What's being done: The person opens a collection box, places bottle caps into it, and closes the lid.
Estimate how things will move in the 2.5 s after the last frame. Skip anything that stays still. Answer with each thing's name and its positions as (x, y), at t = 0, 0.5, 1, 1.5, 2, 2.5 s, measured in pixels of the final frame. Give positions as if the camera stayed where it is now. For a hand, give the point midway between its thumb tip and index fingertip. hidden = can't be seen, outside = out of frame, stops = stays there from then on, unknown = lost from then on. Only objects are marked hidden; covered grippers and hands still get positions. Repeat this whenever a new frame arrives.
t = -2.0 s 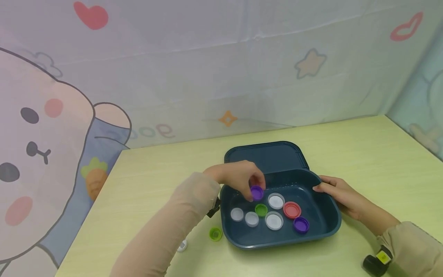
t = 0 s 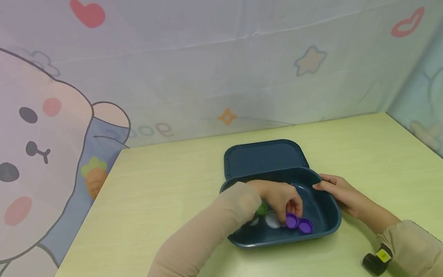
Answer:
left hand: (286, 218) (285, 215) (281, 211) (271, 208) (260, 204) (244, 204)

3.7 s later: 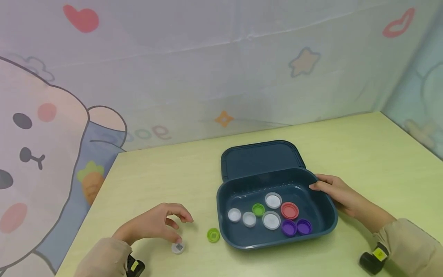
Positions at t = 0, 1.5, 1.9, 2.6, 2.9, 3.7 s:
white bottle cap: (179, 247) (181, 246) (181, 239) (191, 221) (201, 212) (217, 199)
left hand: (189, 224) (184, 242) (185, 236) (195, 218) (202, 210) (218, 197)

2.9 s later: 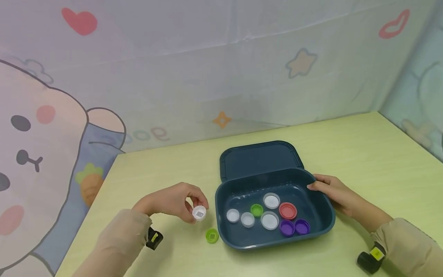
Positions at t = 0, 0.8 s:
white bottle cap: (199, 212) (216, 199)
left hand: (201, 210) (216, 197)

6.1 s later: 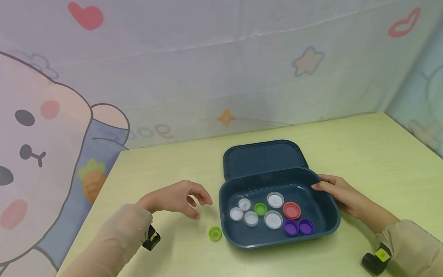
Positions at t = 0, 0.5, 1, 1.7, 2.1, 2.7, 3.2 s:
green bottle cap: (215, 234) (215, 234) (215, 234) (215, 231) (209, 227) (202, 207) (205, 200)
left hand: (205, 206) (209, 216) (214, 227) (214, 229) (211, 225) (203, 206) (206, 198)

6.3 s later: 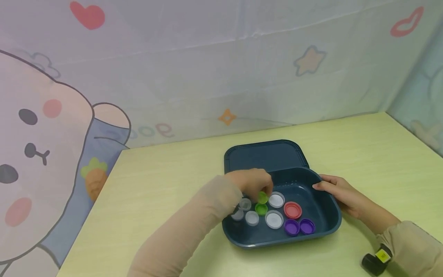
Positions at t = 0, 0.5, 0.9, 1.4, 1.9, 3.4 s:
green bottle cap: (262, 198) (264, 198) (264, 198) (258, 197) (253, 197) (253, 197)
left hand: (259, 195) (261, 196) (263, 196) (260, 192) (258, 186) (225, 158)
right hand: (305, 179) (305, 179) (305, 179) (305, 179) (305, 178) (306, 147)

